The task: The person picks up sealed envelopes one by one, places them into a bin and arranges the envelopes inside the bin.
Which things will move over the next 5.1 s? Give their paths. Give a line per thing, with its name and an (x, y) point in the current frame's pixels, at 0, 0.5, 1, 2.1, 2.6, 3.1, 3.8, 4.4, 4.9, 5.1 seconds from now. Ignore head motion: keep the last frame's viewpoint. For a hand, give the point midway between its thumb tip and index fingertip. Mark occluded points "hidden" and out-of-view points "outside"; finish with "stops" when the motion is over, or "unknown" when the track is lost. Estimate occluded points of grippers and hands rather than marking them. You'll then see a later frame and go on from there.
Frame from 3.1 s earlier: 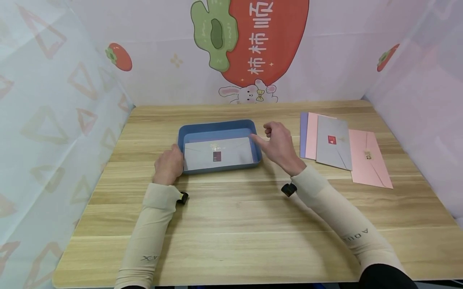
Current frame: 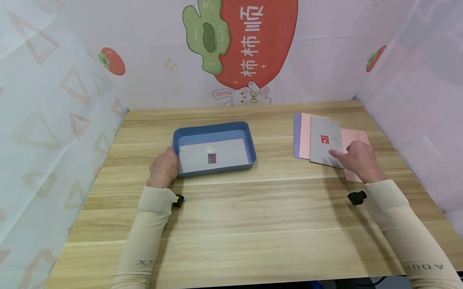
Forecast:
gray envelope with red heart sticker: (326, 141) (325, 141) (326, 141) (326, 133) (333, 128) (334, 126) (331, 124) (324, 127) (312, 131) (308, 132)
right hand: (337, 158) (337, 161) (338, 161) (340, 146) (349, 131) (357, 122) (354, 119) (345, 118) (333, 120) (330, 121)

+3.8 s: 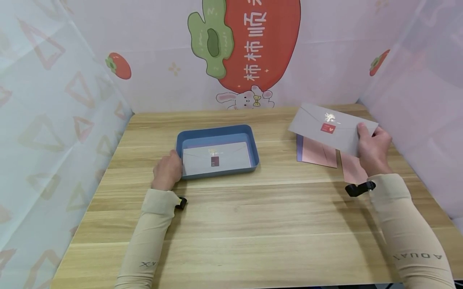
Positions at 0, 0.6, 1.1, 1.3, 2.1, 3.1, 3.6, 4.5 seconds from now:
gray envelope with red heart sticker: (333, 129) (325, 131) (314, 134) (310, 135) (290, 139) (260, 142) (247, 141) (228, 148)
right hand: (357, 123) (348, 123) (336, 124) (333, 125) (313, 127) (281, 128) (266, 128) (245, 131)

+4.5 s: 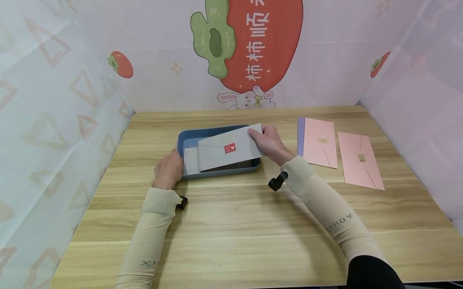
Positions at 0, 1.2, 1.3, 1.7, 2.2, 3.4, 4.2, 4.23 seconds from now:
gray envelope with red heart sticker: (229, 148) (218, 159) stops
right hand: (246, 130) (241, 137) (243, 137) (250, 139) (266, 142) (305, 150) (328, 157) (328, 157)

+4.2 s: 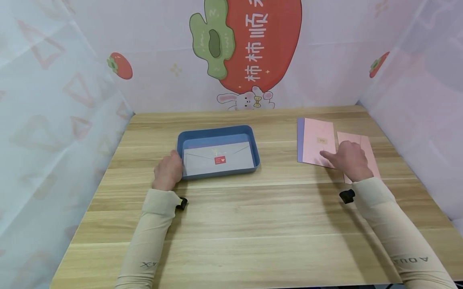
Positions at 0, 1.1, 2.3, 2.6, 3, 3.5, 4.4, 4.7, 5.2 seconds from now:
pink envelope with gold seal: (319, 142) (321, 142) (326, 126) (329, 125) (320, 128) (312, 130) (299, 132) (293, 134) (283, 136)
right hand: (328, 157) (331, 161) (344, 126) (351, 118) (345, 120) (337, 121) (323, 121) (318, 122) (307, 125)

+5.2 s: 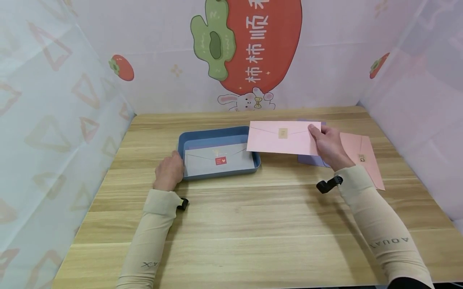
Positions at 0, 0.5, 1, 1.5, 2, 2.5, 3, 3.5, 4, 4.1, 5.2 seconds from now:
pink envelope with gold seal: (284, 137) (274, 137) (266, 137) (256, 138) (247, 140) (236, 145) (226, 147) (221, 150) (223, 153) (223, 154) (220, 159)
right hand: (307, 126) (297, 124) (288, 124) (278, 123) (267, 125) (255, 129) (245, 130) (238, 132) (241, 132) (242, 132) (254, 135)

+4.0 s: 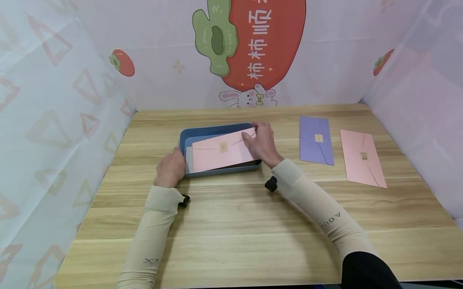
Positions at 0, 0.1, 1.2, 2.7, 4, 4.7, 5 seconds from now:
right hand: (243, 129) (243, 129) (256, 132) (290, 139) (318, 150) (324, 160) (324, 160)

